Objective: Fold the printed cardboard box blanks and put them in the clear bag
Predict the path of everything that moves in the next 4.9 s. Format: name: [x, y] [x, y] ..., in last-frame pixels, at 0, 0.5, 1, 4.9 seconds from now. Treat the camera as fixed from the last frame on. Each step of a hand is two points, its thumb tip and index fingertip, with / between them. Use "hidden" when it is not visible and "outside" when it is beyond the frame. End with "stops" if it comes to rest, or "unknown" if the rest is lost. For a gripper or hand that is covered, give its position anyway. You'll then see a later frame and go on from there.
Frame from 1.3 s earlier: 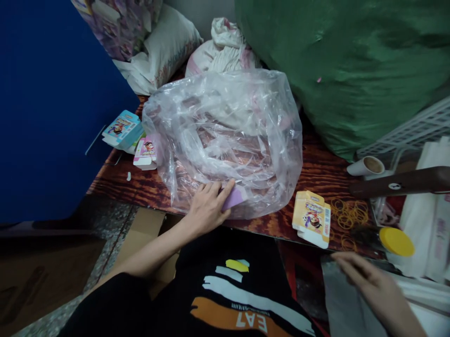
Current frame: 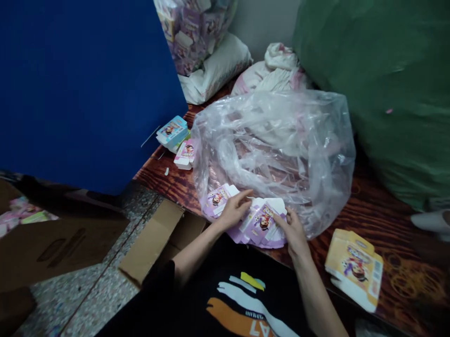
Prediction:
stack of purple box blanks: [253, 219] [256, 217] [257, 218] [272, 224]
stack of pink box blanks: [186, 154] [186, 154] [186, 154] [187, 172]
left hand: [249, 199]/[253, 188] [231, 199]/[222, 186] [250, 208]/[244, 197] [187, 184]/[186, 174]
right hand: [273, 211]/[279, 204] [274, 212]/[280, 205] [260, 213]/[272, 199] [359, 252]/[363, 225]

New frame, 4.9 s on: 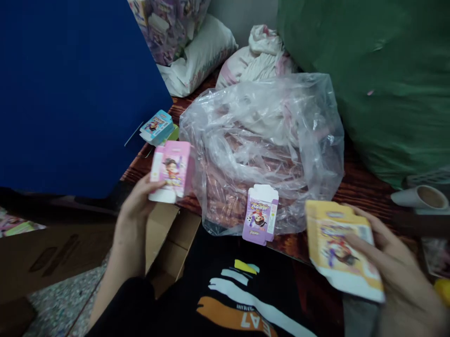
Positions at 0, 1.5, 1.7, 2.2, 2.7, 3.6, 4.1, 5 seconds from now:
stack of purple box blanks: [260, 215] [264, 216] [264, 212] [262, 205] stops
stack of pink box blanks: [171, 170] [235, 201] [235, 201] [236, 199] [236, 200] [235, 203] [225, 193] [218, 250]
stack of yellow box blanks: [343, 249] [297, 203] stops
left hand: [171, 183]/[170, 172] [230, 206]/[225, 193] [231, 205]/[226, 193] [232, 205]/[227, 191] [229, 199]/[226, 195] [236, 198]/[224, 194] [228, 199]/[212, 192] [213, 231]/[226, 223]
right hand: [338, 234]/[343, 208] [270, 208]/[285, 203] [269, 201]/[283, 197] [276, 200]/[282, 195] [242, 207]/[243, 198] [239, 209]/[241, 198] [234, 200]/[231, 201] [291, 202]/[289, 205]

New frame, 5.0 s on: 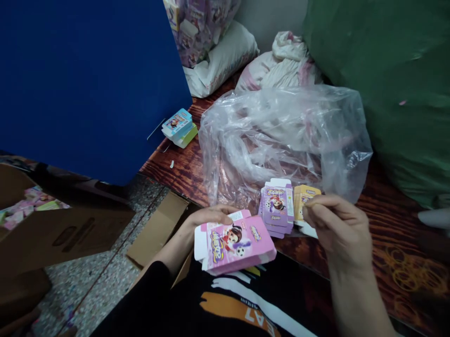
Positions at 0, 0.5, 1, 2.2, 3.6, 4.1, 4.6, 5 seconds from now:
clear plastic bag: [283, 148] [283, 148] [283, 148] [283, 148] [282, 144] [288, 131] stops
stack of purple box blanks: [276, 207] [276, 207] [276, 207] [292, 210] [285, 218] stops
stack of pink box blanks: [235, 242] [228, 213] hidden [252, 191] stops
purple printed box: hidden hidden hidden [260, 202] [244, 202] [267, 176] [275, 203] [281, 202]
left hand: [230, 224]/[241, 219] [232, 207]/[248, 203] unknown
right hand: [313, 204]/[310, 207] [397, 259]/[395, 271] [340, 235]/[331, 228] [304, 202]/[312, 195] [305, 95]/[322, 86] [287, 162]/[284, 153] [305, 179]/[292, 181] [302, 186]/[297, 193]

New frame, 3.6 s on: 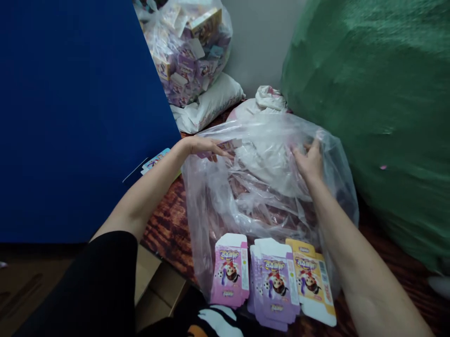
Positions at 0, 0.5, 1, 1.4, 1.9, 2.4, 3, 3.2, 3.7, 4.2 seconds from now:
clear plastic bag: [269, 197] [274, 232] stops
stack of purple box blanks: [274, 283] [274, 283] [274, 283] [274, 283] [274, 283] [274, 283] [274, 283] [269, 283] outside outside
purple printed box: [230, 268] [255, 235] [265, 276] [272, 277] [273, 310] [269, 319] [266, 278] [244, 215] stops
purple printed box: hidden hidden hidden hidden hidden hidden hidden hidden [274, 321] [282, 299]
right hand: [288, 148]/[302, 140] [275, 246]/[271, 230] [299, 269]/[283, 262] [296, 269]/[291, 276] [290, 287]/[284, 277] [281, 291]/[282, 292] [282, 282]/[274, 264] [275, 275]/[268, 261] [291, 276]/[287, 282] [292, 268]/[291, 281]

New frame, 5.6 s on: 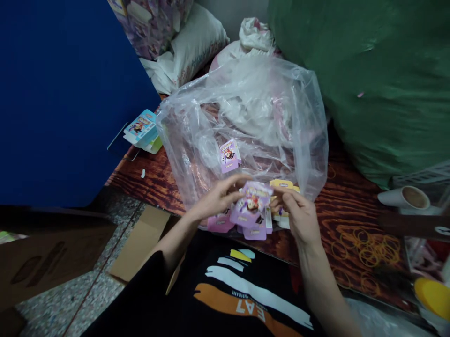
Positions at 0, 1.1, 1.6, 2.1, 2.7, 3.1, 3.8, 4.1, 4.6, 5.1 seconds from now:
purple printed box: [252, 204] [219, 131] stops
purple printed box: hidden [256, 211] [253, 207] [255, 205] [261, 207] [259, 218] [253, 227] [246, 159] [238, 137] [238, 137]
purple printed box: hidden hidden hidden hidden hidden hidden hidden hidden [261, 209] [256, 191]
left hand: [247, 189]/[253, 176] [248, 206]/[251, 189] [264, 216]/[265, 210] [261, 211]/[267, 209] [252, 206]/[255, 182] [251, 207]/[254, 193] [251, 212]/[258, 201] [239, 162]/[234, 137] [228, 157]/[238, 152] [264, 213]/[263, 204]
right hand: [275, 194]/[266, 193] [260, 205]/[261, 209] [275, 196]/[272, 193] [269, 196]/[262, 187] [275, 193]/[274, 184] [269, 201]/[270, 203] [266, 209]/[260, 205] [261, 206]/[257, 192] [266, 195]/[265, 198] [276, 188]/[272, 189]

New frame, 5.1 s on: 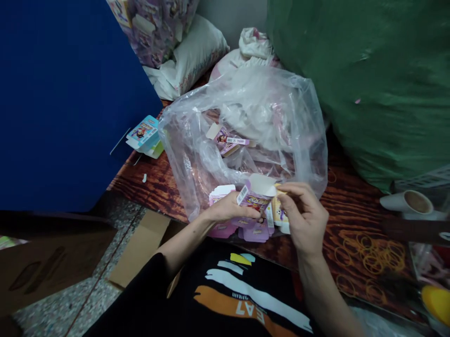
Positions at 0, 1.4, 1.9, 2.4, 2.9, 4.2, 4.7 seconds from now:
purple printed box: [256, 197] [257, 217] [253, 225] [251, 230] [253, 220] [247, 162] [247, 162]
purple printed box: hidden hidden hidden hidden hidden [253, 206] [263, 209]
left hand: [265, 219]/[264, 210] [254, 210]/[249, 193] [252, 217]/[252, 189] [252, 218]/[256, 195] [251, 201]/[256, 191] [259, 210]/[266, 210] [254, 204]/[257, 185]
right hand: [276, 193]/[272, 194] [269, 199]/[267, 197] [263, 200]/[265, 205] [263, 209]/[266, 216] [272, 202]/[265, 198] [275, 196]/[265, 188] [278, 194]/[275, 197]

